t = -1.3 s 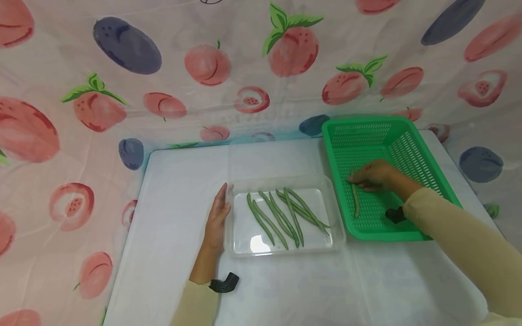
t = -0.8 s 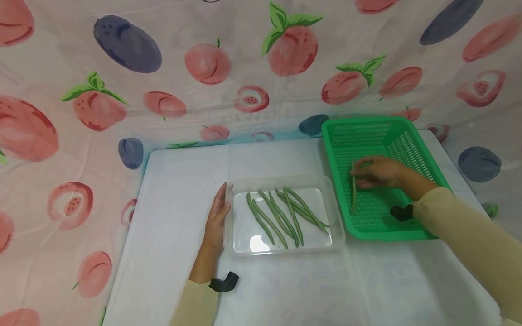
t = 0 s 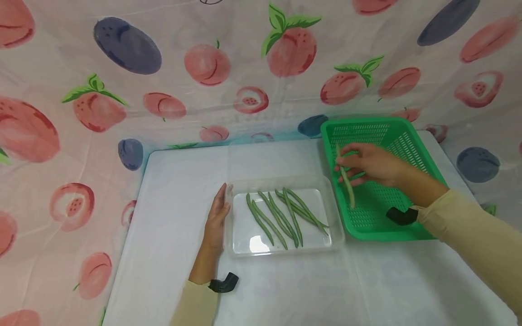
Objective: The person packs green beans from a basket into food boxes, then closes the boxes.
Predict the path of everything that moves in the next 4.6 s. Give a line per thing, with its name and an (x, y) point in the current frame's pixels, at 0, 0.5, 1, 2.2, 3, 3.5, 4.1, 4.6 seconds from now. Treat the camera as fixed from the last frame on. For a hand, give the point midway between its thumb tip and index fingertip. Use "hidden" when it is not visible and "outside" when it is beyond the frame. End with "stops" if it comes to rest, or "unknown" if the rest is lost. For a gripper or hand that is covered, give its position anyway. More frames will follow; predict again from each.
green bean: (346, 178) (327, 189) (325, 189) (297, 215) stops
clear plastic box lid: (274, 158) (274, 158) (274, 158) (274, 158) (274, 158) (273, 156) (271, 143) (285, 173)
green plastic basket: (387, 177) (387, 177) (387, 177) (394, 172) (405, 169) (404, 169) (404, 162) (404, 162)
left hand: (229, 193) (229, 193) (230, 192) (219, 182) (227, 149) (232, 153) (227, 136) (225, 164)
right hand: (338, 158) (319, 168) (317, 170) (327, 172) (311, 135) (306, 139) (314, 129) (336, 145)

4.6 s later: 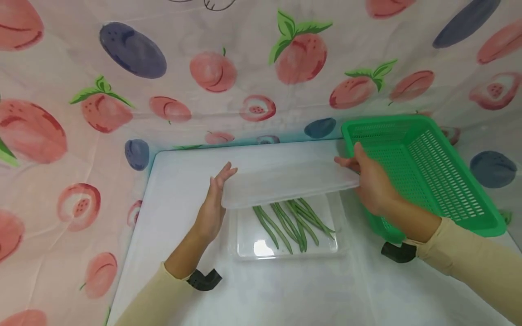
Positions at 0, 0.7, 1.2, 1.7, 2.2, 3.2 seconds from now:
clear plastic box lid: (289, 183) (286, 215) stops
left hand: (228, 170) (246, 221) unknown
right hand: (344, 155) (324, 213) (324, 221) (325, 225) (311, 221) (303, 195)

